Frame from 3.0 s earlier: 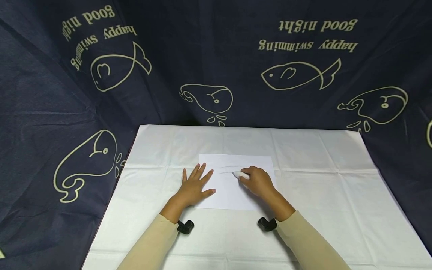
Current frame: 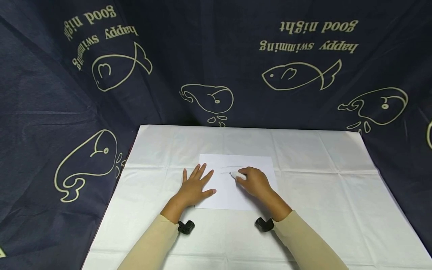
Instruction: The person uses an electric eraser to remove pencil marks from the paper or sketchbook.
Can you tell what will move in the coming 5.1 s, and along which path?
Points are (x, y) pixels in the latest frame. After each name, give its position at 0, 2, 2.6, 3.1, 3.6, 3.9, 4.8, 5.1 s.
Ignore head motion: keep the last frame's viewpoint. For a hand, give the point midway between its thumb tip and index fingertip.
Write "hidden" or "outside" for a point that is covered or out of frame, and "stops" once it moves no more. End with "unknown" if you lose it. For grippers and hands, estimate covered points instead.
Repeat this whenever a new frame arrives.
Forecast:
right hand: (242, 175) (238, 176) (237, 176) (237, 176) (236, 176) stops

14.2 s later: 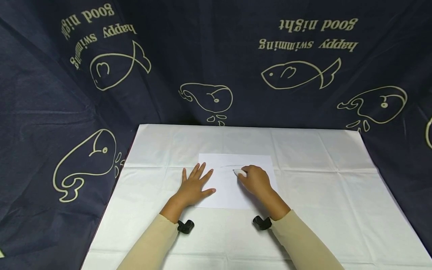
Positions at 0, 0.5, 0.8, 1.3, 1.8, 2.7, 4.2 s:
white electric eraser: (240, 173) (240, 172) (238, 172) (238, 172) (239, 173) (228, 174) (228, 174)
right hand: (244, 173) (243, 173) (241, 173) (242, 173) (243, 174) (232, 175) (231, 175)

